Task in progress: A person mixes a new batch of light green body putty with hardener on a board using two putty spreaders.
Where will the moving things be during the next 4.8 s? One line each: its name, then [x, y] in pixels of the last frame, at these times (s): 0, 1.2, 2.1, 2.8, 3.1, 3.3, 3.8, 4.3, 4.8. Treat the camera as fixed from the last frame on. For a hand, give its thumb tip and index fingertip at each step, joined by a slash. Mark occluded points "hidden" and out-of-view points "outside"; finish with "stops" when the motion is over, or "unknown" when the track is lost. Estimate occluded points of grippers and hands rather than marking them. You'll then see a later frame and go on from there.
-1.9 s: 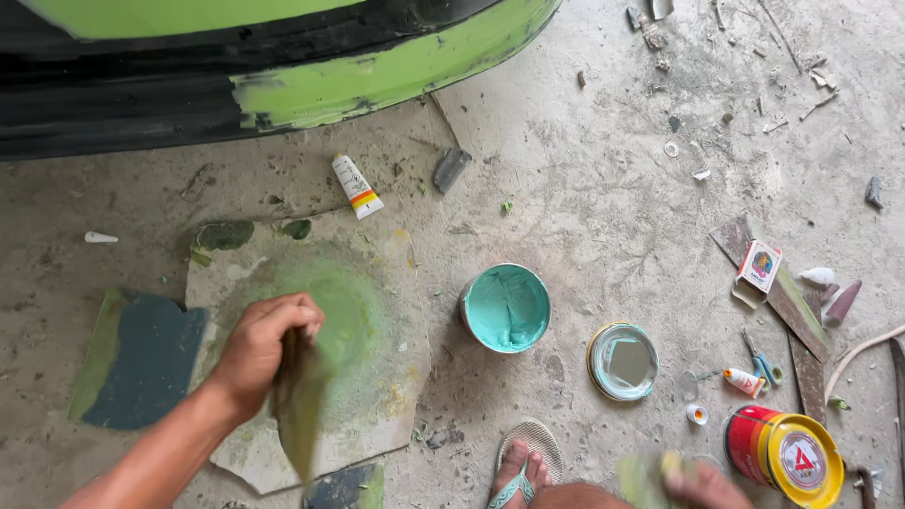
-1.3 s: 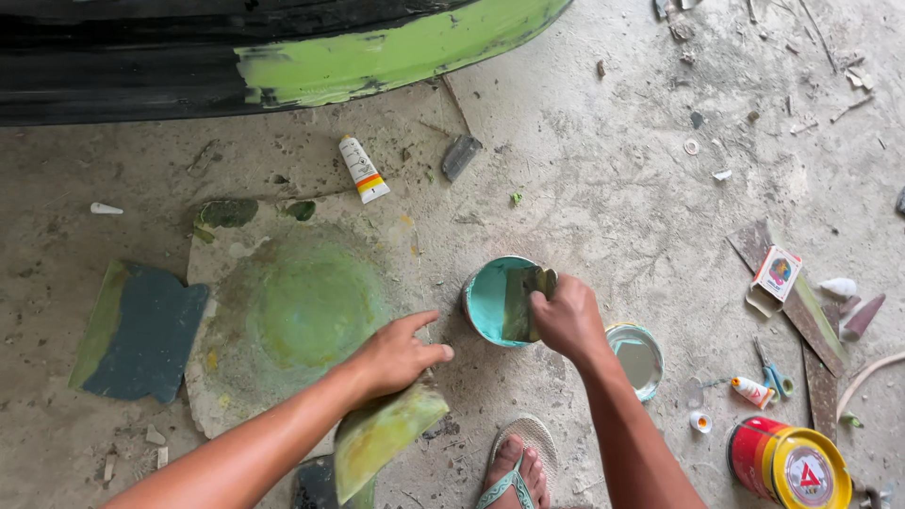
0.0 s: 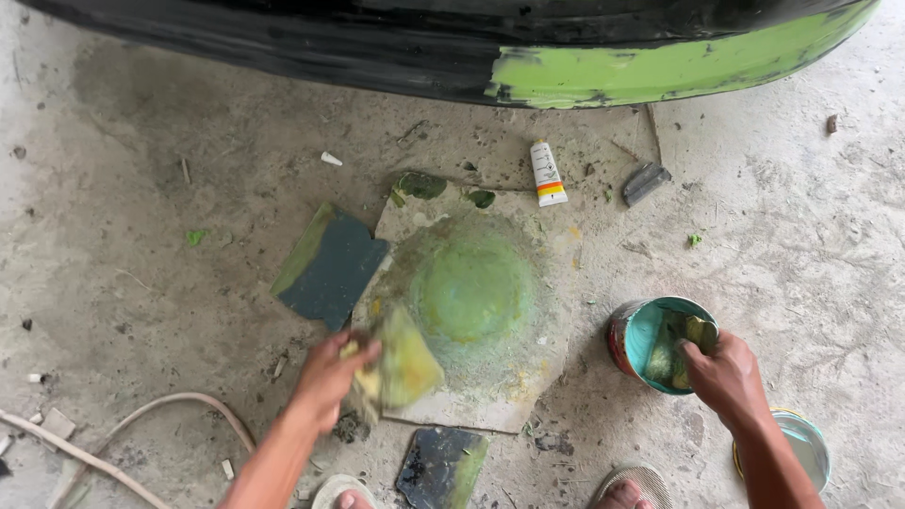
large yellow-green putty spreader: [397, 363] [458, 428] [461, 450] [346, 388] [346, 381] [358, 382] [372, 373] [372, 379] [361, 380]
small dark putty spreader: [680, 349] [676, 351] [735, 360] [463, 304] [483, 341] [498, 362] [695, 346] [676, 339] [716, 353]
left hand: [381, 354]/[384, 351] [474, 407]/[472, 316] [460, 437]/[471, 388] [321, 363]/[326, 342] [323, 357]/[328, 334] [330, 356]/[334, 335] [353, 340]/[352, 325] [352, 347]/[353, 330] [338, 353]/[342, 334]
right hand: [687, 352]/[684, 369] [683, 352]/[684, 367] [739, 364]/[735, 362] [481, 345]/[453, 327] [499, 386]/[474, 360] [534, 388]/[504, 369] [714, 352]/[711, 361] [680, 337]/[677, 340] [721, 351]/[724, 352]

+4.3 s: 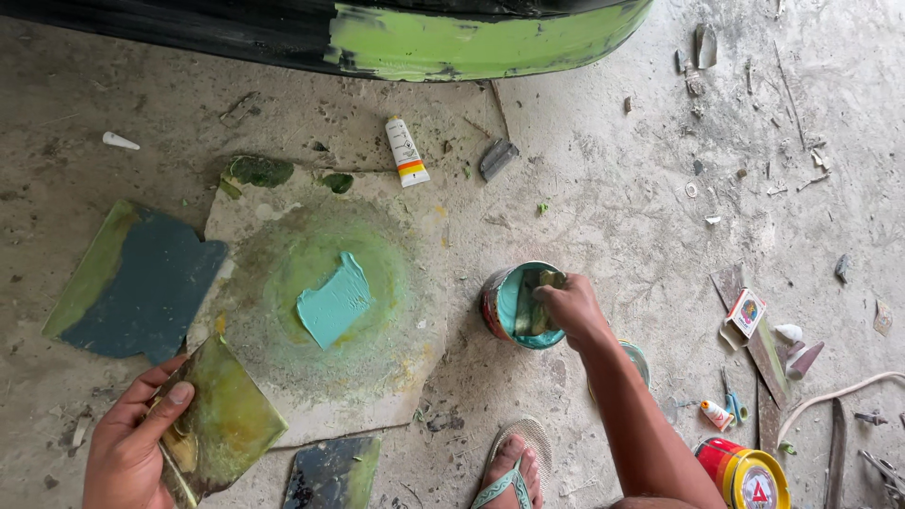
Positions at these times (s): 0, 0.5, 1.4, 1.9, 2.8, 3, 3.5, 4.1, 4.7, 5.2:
large yellow-green putty spreader: [219, 417] [202, 423] [160, 430] [139, 439] [97, 437] [99, 434] [120, 425] [122, 435] [159, 425] [188, 411]
small dark putty spreader: [536, 303] [567, 309] [355, 339] [279, 305] [302, 288] [320, 286] [345, 323] [328, 287] [322, 321] [345, 326]
left hand: [181, 385]/[181, 362] [160, 398]/[165, 371] [104, 416]/[118, 386] [90, 423]/[101, 399] [49, 415]/[62, 392] [51, 413]/[65, 390] [75, 406]/[87, 381] [74, 410]/[92, 383] [110, 397]/[124, 372] [145, 395]/[157, 379]
right hand: [539, 300]/[537, 303] [571, 307]/[573, 308] [376, 381]/[348, 363] [307, 344]/[288, 342] [324, 320]/[299, 317] [335, 317]/[310, 309] [343, 324]/[342, 309] [329, 296]/[332, 272] [341, 351]/[312, 342] [380, 378]/[331, 351]

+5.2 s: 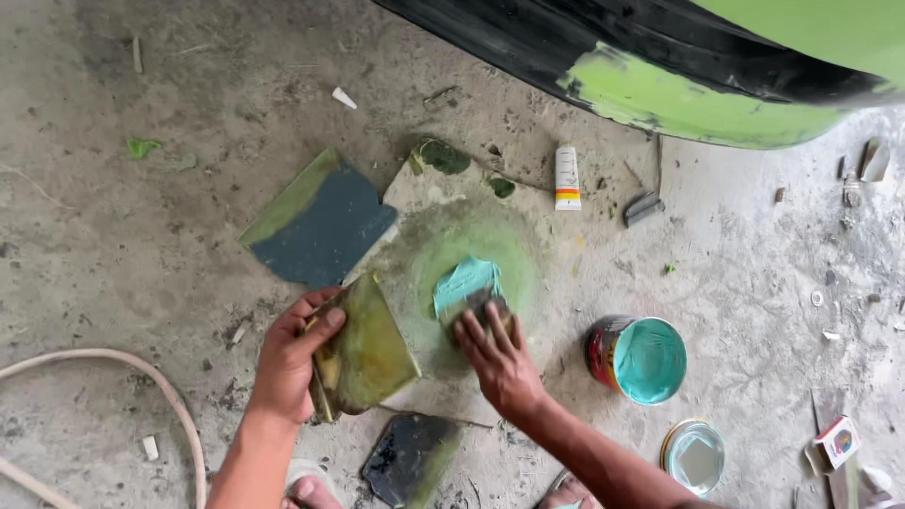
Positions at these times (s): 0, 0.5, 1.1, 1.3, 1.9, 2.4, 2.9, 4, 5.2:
large yellow-green putty spreader: [361, 349] [407, 364] [522, 365] [528, 364] [520, 346] [543, 376] [542, 370] [427, 315] [503, 335]
small dark putty spreader: [474, 315] [560, 340] [608, 370] [600, 357] [669, 323] [624, 316] [645, 309] [551, 286] [634, 333]
left hand: [335, 324]/[341, 312] [385, 345]/[385, 325] [514, 363]/[506, 315] [512, 368]/[503, 318] [498, 359]/[487, 307] [524, 385]/[526, 336] [526, 378]/[518, 327] [404, 328]/[392, 293] [474, 350]/[457, 301]
right hand: [490, 373]/[459, 334] [586, 360]/[569, 336] [638, 407]/[621, 390] [624, 394]/[601, 377] [687, 345]/[673, 324] [638, 329]/[635, 323] [658, 326]/[654, 323] [571, 299]/[545, 282] [652, 362]/[634, 341]

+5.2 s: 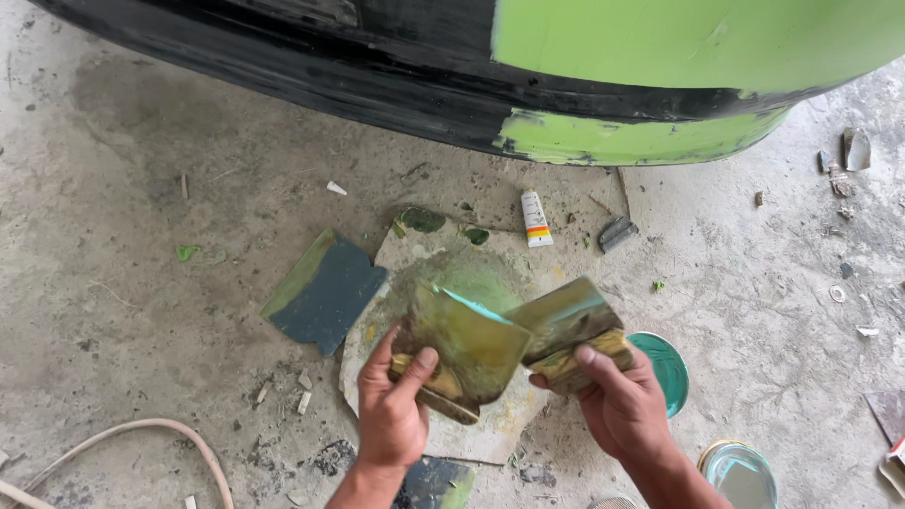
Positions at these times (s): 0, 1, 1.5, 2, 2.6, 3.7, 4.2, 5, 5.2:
large yellow-green putty spreader: [460, 348] [479, 355] [465, 357] [468, 361] [443, 347] [505, 354] [527, 363] [522, 371] [532, 379]
small dark putty spreader: [573, 332] [567, 360] [557, 373] [574, 352] [569, 351] [639, 363] [626, 407] [599, 401] [589, 396]
left hand: [432, 361]/[419, 323] [455, 366]/[452, 333] [443, 368]/[443, 340] [447, 368]/[449, 341] [421, 361]/[418, 330] [490, 363]/[502, 340] [506, 371]/[517, 336] [504, 380]/[509, 344] [511, 391]/[518, 359]
right hand: [591, 356]/[576, 340] [561, 380]/[547, 378] [562, 389]/[547, 389] [581, 384]/[569, 397] [588, 381]/[569, 375] [635, 356]/[613, 303] [574, 382]/[565, 383] [560, 366]/[538, 361] [555, 360]/[536, 360]

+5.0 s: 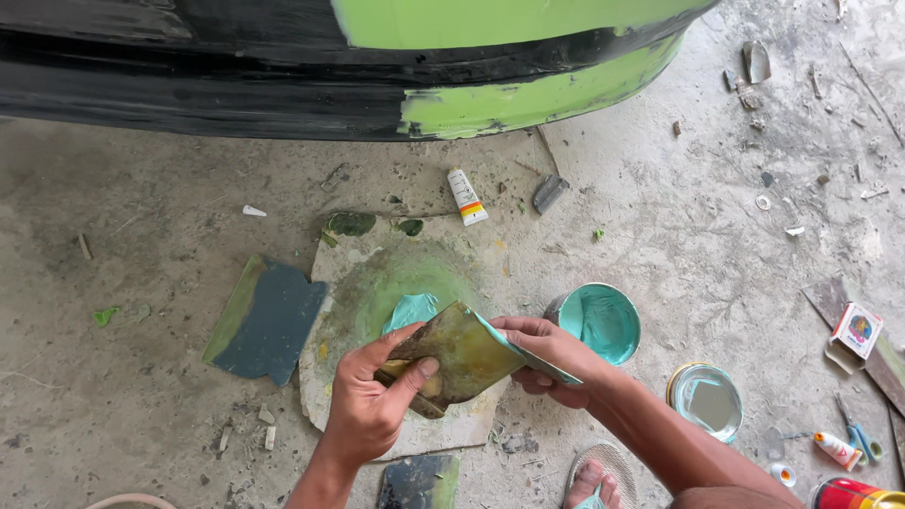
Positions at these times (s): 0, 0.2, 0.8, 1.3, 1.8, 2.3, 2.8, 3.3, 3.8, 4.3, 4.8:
large yellow-green putty spreader: [452, 358] [463, 363] [463, 364] [476, 375] [443, 360] [395, 340] [371, 350] [415, 370] [414, 365] [404, 365] [414, 367]
small dark putty spreader: [544, 363] [533, 362] [532, 363] [524, 363] [516, 364] [487, 344] [480, 345] [495, 334] [498, 353] [506, 348] [506, 344]
left hand: [434, 371]/[435, 335] [444, 381]/[446, 347] [440, 383]/[442, 346] [448, 393]/[447, 357] [418, 371]/[420, 342] [375, 361]/[365, 337] [350, 370]/[340, 344] [403, 382]/[394, 352] [401, 376]/[387, 349] [388, 376]/[382, 358] [396, 380]/[392, 361]
right hand: [500, 340]/[480, 340] [493, 335]/[477, 340] [484, 341]/[465, 349] [477, 345]/[458, 352] [513, 332]/[484, 368] [550, 305]/[479, 363] [511, 331]/[502, 354] [512, 346]/[498, 326] [504, 363]/[486, 343] [518, 344]/[517, 334] [516, 346]/[515, 339]

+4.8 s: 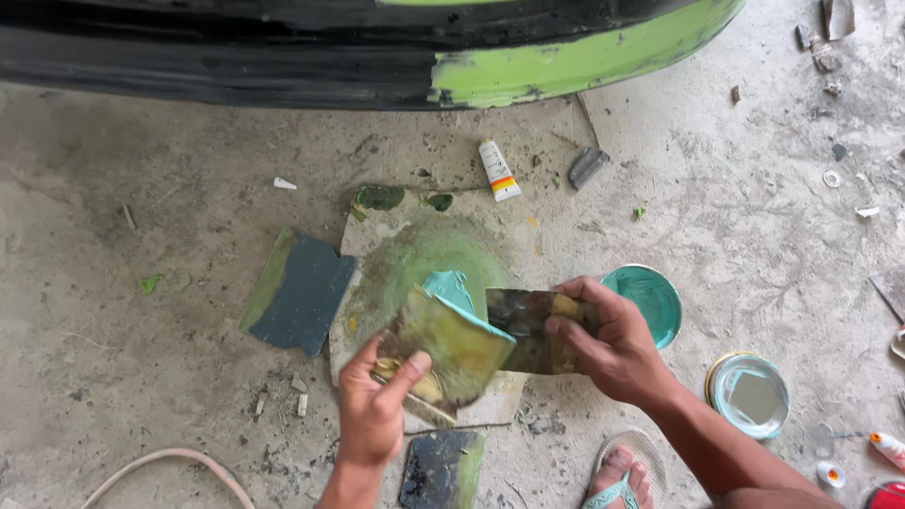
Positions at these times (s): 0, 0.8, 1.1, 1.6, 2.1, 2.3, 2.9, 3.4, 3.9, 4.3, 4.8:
large yellow-green putty spreader: [443, 351] [455, 355] [444, 346] [430, 351] [409, 335] [423, 343] [449, 347] [413, 336] [442, 349] [500, 395] [521, 405]
small dark putty spreader: [539, 331] [539, 348] [531, 369] [552, 287] [548, 297] [554, 291] [550, 299] [545, 301] [530, 328] [530, 304] [523, 314]
left hand: [424, 363]/[421, 343] [435, 365]/[432, 341] [426, 354]/[419, 328] [414, 364]/[402, 338] [388, 353]/[379, 327] [403, 359]/[394, 330] [430, 364]/[425, 347] [397, 355]/[388, 331] [425, 363]/[419, 335] [471, 404]/[471, 366] [492, 413]/[495, 363]
right hand: [550, 333]/[549, 326] [544, 350]/[540, 344] [536, 360]/[537, 357] [580, 300]/[572, 276] [573, 309]/[570, 293] [580, 302]/[584, 283] [585, 316]/[581, 308] [572, 322]/[568, 303] [553, 349]/[542, 339] [553, 317]/[557, 282] [560, 348]/[514, 359]

